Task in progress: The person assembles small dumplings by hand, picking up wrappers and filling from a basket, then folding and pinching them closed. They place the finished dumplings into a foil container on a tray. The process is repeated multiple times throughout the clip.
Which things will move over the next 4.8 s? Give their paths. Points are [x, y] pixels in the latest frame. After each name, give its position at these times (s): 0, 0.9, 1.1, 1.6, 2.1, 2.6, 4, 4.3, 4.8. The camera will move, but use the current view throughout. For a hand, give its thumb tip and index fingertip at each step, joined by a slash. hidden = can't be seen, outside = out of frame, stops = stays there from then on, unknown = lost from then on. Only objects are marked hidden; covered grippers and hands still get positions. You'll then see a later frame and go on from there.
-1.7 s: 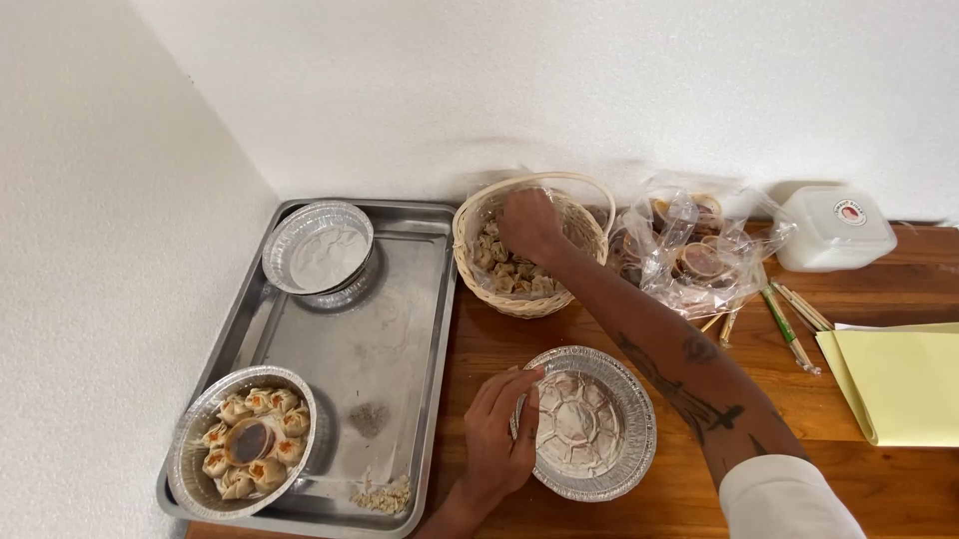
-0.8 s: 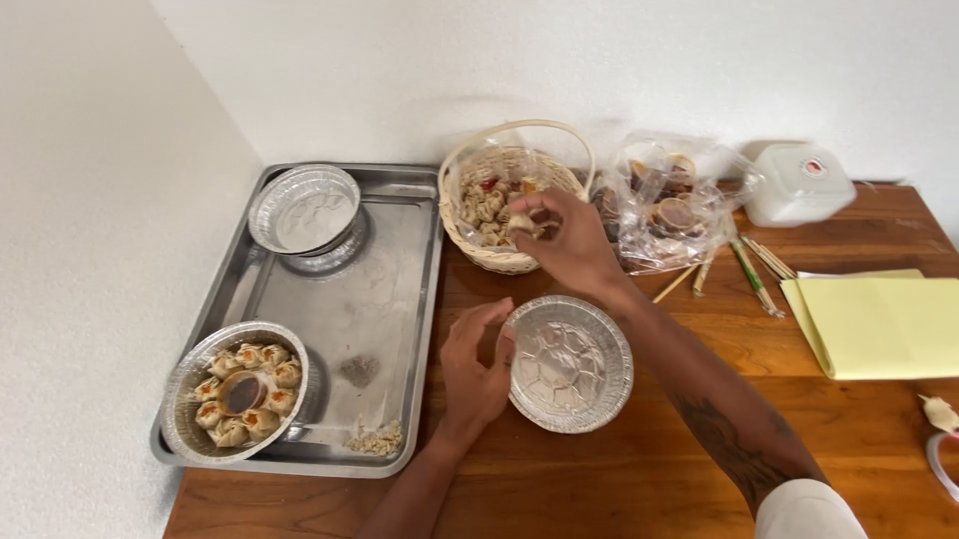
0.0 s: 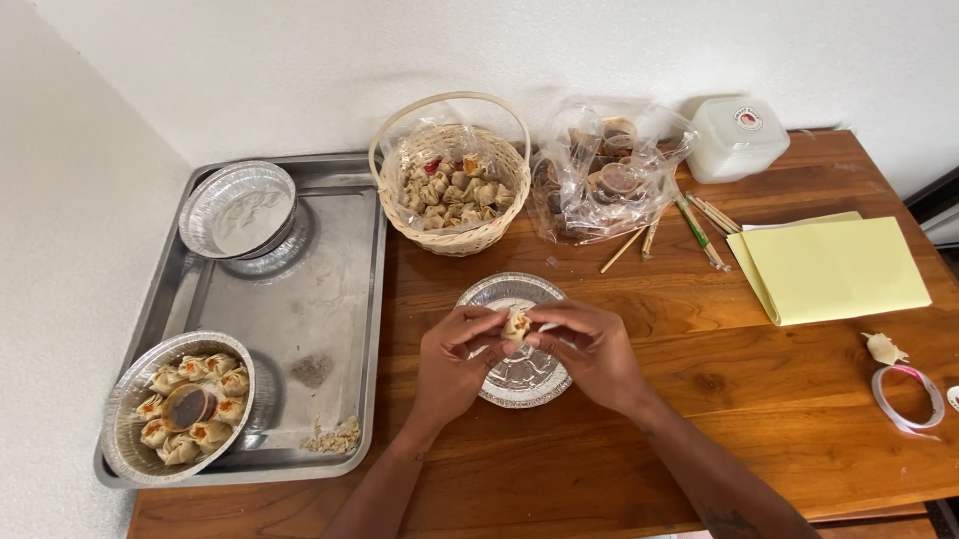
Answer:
small dumpling with orange filling: [515, 325] [527, 340] stops
left hand: [519, 344]/[507, 309] [527, 352]/[517, 330] [533, 349]/[520, 330] [522, 349]/[513, 329] [524, 346]/[516, 331] [521, 353]/[514, 326] [520, 357]/[516, 335] stops
right hand: [528, 337]/[523, 312] [527, 357]/[532, 329] [530, 352]/[533, 329] [528, 354]/[531, 331] [530, 346]/[535, 333] [536, 344]/[539, 326] [526, 360]/[524, 330] stops

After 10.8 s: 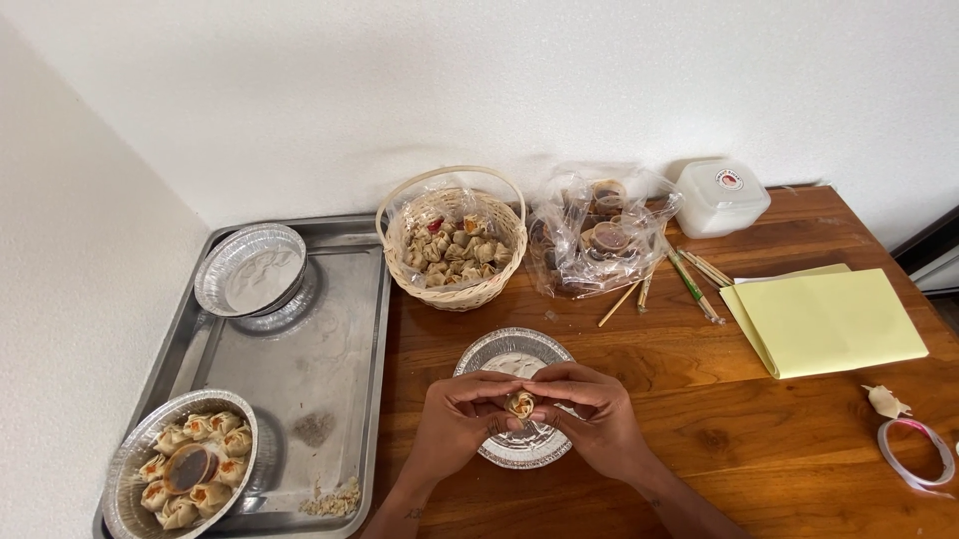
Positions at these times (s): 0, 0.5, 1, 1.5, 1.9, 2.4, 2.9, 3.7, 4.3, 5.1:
left hand: [523, 421]/[523, 386] [527, 422]/[525, 386] [525, 414]/[521, 385] [525, 410]/[518, 386] [523, 408]/[522, 382] [522, 417]/[520, 378] [528, 420]/[515, 385] [522, 402]/[519, 391] [513, 403]/[514, 398] [525, 406]/[520, 387]

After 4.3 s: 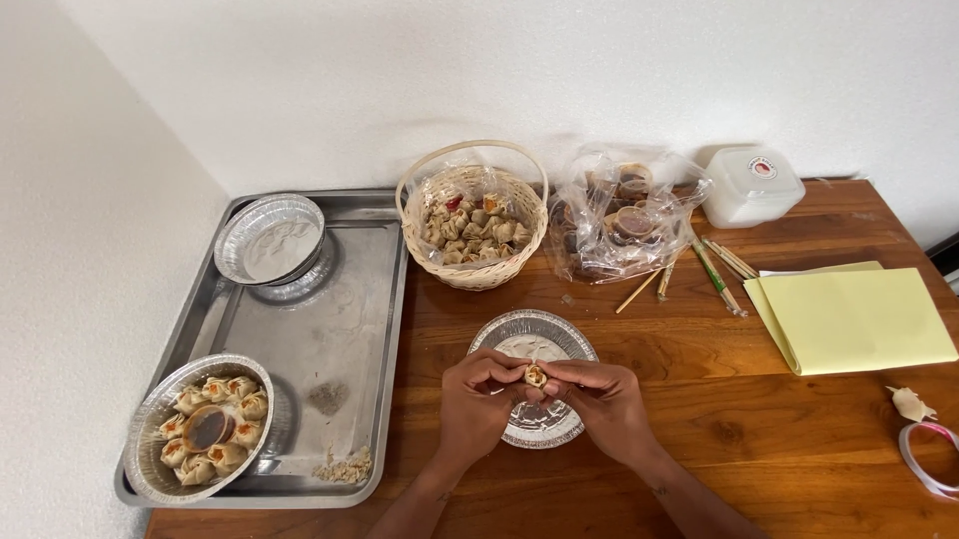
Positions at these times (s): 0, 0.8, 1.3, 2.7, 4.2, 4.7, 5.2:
small dumpling with orange filling: [535, 376] [534, 377] [540, 376] [539, 367] [529, 362] [480, 329] [464, 323]
left hand: [525, 384]/[526, 380] [537, 388]/[533, 369] [532, 383]/[532, 364] [540, 383]/[526, 349] [539, 381]/[523, 350] [493, 340]/[472, 319] [474, 329]/[461, 317]
right hand: [547, 388]/[537, 364] [549, 388]/[544, 366] [551, 386]/[546, 361] [552, 376]/[553, 354] [569, 359]/[563, 358] [463, 426]/[458, 428] [303, 477]/[294, 481]

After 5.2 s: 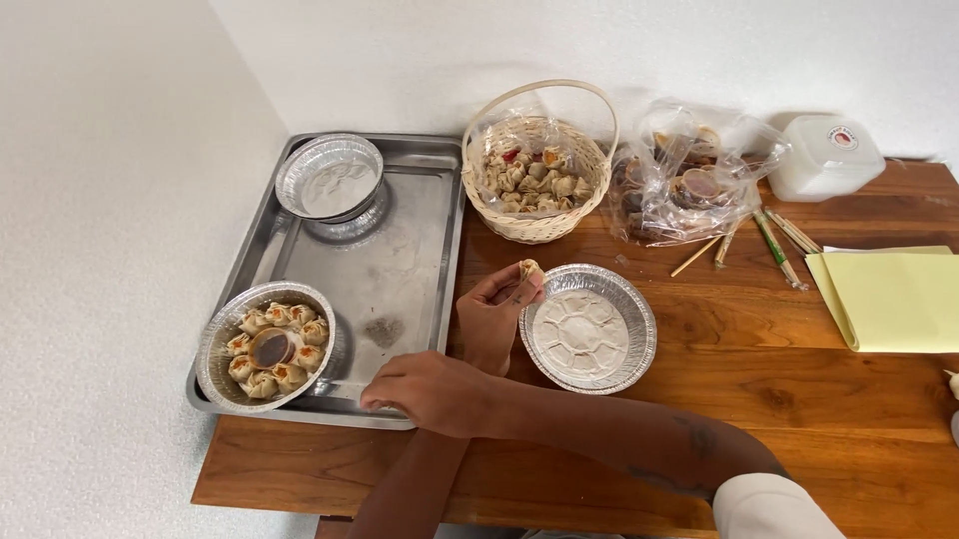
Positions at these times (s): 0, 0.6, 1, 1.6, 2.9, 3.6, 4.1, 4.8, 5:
small dumpling with orange filling: [529, 269] [534, 271] [538, 274] [538, 275] [534, 276] [576, 296] [595, 309] [607, 306] [599, 318]
left hand: [540, 275]/[525, 265] [541, 277]/[531, 268] [547, 281]/[534, 267] [548, 285]/[535, 265] [551, 286]/[525, 265] [576, 307]/[562, 282] [592, 320]/[582, 296] [564, 301]/[567, 273] [598, 326]/[594, 303]
right hand: [377, 395]/[368, 398] [367, 411]/[375, 411] [371, 402]/[393, 414] [392, 401]/[374, 412] [376, 399]/[387, 398] [588, 318]/[593, 288] [601, 329]/[610, 298] [612, 322]/[621, 290] [606, 334]/[613, 310]

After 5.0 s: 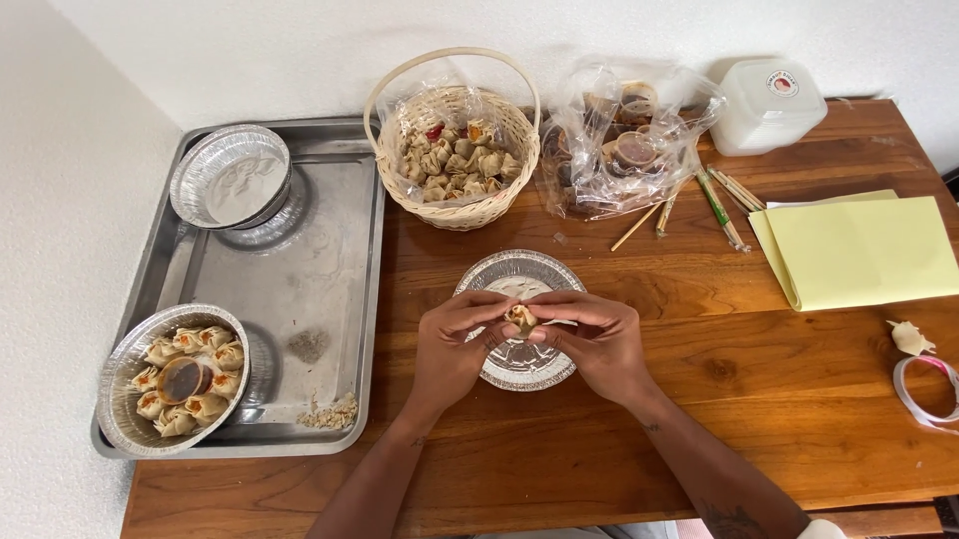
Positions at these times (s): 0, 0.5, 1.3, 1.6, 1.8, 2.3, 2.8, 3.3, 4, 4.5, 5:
small dumpling with orange filling: [520, 317] [520, 315] [518, 322] [524, 325] [524, 317] [522, 314] [520, 321] [522, 323] [525, 324] [528, 323] [520, 341]
left hand: [520, 327]/[513, 302] [518, 327]/[509, 295] [532, 344]/[512, 306] [536, 336]/[520, 315] [539, 347]/[520, 311] [516, 327]/[517, 298] [517, 333]/[518, 307] [518, 321]/[518, 299] [521, 332]/[514, 304] [522, 329]/[517, 304] [519, 341]/[493, 275]
right hand: [529, 334]/[534, 308] [533, 324]/[534, 306] [526, 335]/[529, 306] [520, 340]/[528, 307] [530, 330]/[535, 292] [527, 340]/[528, 307] [521, 338]/[521, 316] [513, 332]/[514, 313] [519, 332]/[520, 310] [523, 333]/[523, 304] [517, 354]/[510, 324]

